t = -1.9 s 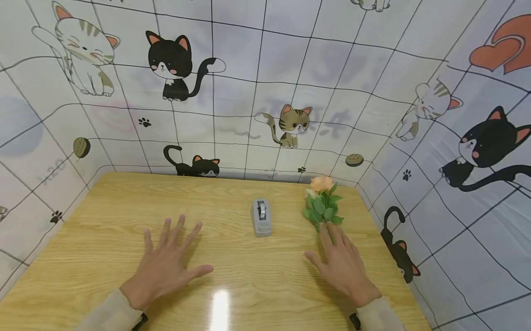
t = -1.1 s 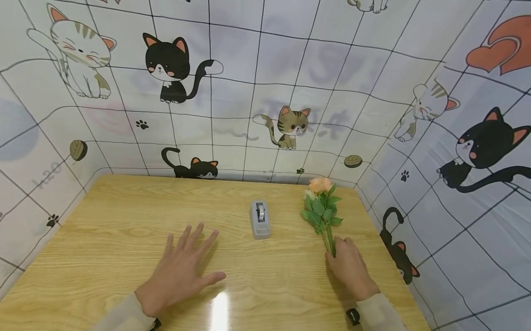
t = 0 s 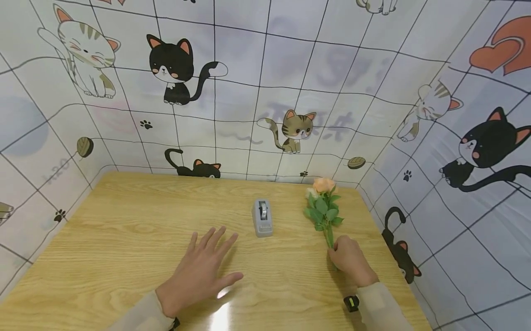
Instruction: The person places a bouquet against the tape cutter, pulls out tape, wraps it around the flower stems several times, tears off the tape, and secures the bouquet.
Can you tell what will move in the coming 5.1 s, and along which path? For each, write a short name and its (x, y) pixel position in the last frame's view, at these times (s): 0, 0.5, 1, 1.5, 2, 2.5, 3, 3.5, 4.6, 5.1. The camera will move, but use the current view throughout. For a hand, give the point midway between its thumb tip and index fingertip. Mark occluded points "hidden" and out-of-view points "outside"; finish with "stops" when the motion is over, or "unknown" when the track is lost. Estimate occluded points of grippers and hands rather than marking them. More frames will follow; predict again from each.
bouquet of peach roses: (324, 213) (321, 214) (316, 211) (303, 205) (287, 203) (270, 204) (253, 212) (244, 220) (239, 254) (241, 256)
left hand: (242, 255) (247, 255) (254, 256) (260, 258) (256, 258) (248, 256) (246, 251) (249, 243) (259, 230) (263, 222)
right hand: (337, 253) (334, 253) (328, 250) (318, 246) (303, 247) (291, 248) (283, 253) (278, 258) (284, 253) (284, 250)

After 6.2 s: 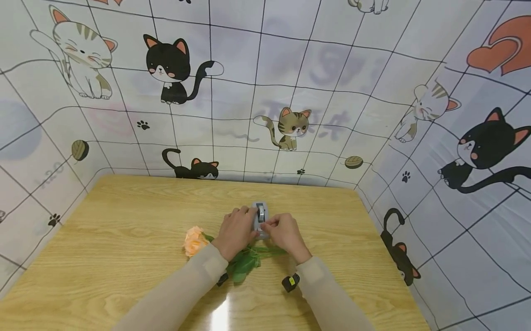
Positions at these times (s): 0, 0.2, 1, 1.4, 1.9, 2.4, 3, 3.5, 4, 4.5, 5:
bouquet of peach roses: (239, 257) (239, 257) (239, 257) (239, 257) (239, 257) (239, 257) (240, 258) (240, 257) (239, 257) (233, 244) (226, 241)
right hand: (266, 227) (265, 227) (268, 233) (269, 248) (271, 252) (271, 256) (270, 253) (267, 251) stops

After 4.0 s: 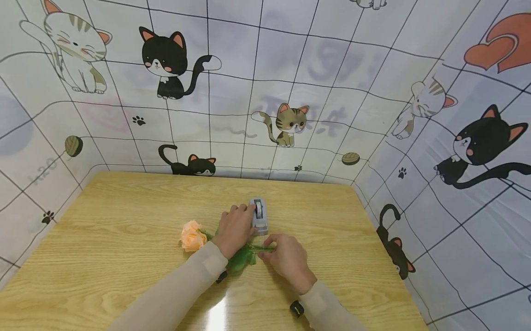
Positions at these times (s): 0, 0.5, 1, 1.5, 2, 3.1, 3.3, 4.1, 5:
bouquet of peach roses: (237, 254) (231, 241) (225, 238) (222, 232) (222, 241) (225, 247) (227, 249) (214, 235) (214, 236)
left hand: (260, 219) (260, 219) (262, 227) (262, 244) (263, 250) (262, 238) (262, 244) stops

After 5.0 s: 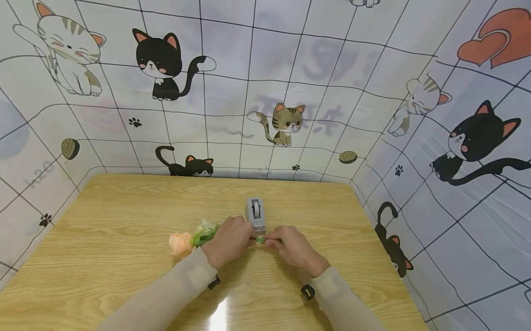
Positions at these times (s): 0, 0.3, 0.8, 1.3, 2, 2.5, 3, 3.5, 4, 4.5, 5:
left hand: (258, 244) (259, 234) (259, 240) (259, 239) (260, 231) (258, 239) (257, 239) (255, 246) (254, 250) (257, 251) (262, 240)
right hand: (267, 243) (269, 241) (268, 239) (266, 238) (267, 236) (264, 234) (266, 217) (265, 218) (267, 229) (268, 249) (269, 247)

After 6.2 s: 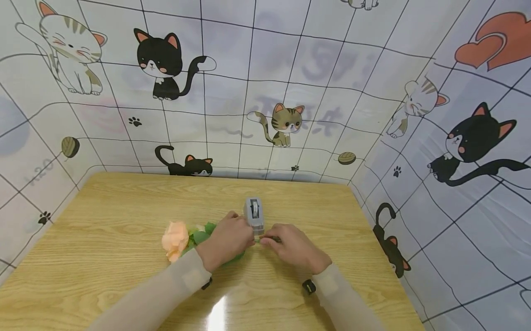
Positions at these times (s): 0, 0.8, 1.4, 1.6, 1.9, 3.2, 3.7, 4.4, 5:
left hand: (254, 242) (255, 233) (258, 239) (258, 238) (256, 237) (259, 227) (257, 236) stops

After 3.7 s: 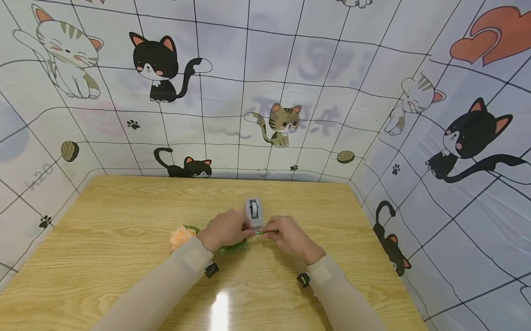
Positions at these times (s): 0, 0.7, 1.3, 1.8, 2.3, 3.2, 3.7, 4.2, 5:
bouquet of peach roses: (215, 238) (211, 236) (210, 235) (211, 234) (212, 233) (210, 234) (211, 214) (227, 196) (223, 193)
left hand: (255, 237) (255, 237) (257, 237) (256, 237) (254, 239) (255, 244) (251, 235) (243, 234) (247, 233)
right hand: (264, 234) (263, 235) (262, 236) (261, 235) (261, 235) (264, 239) (261, 248) (257, 244) (241, 253)

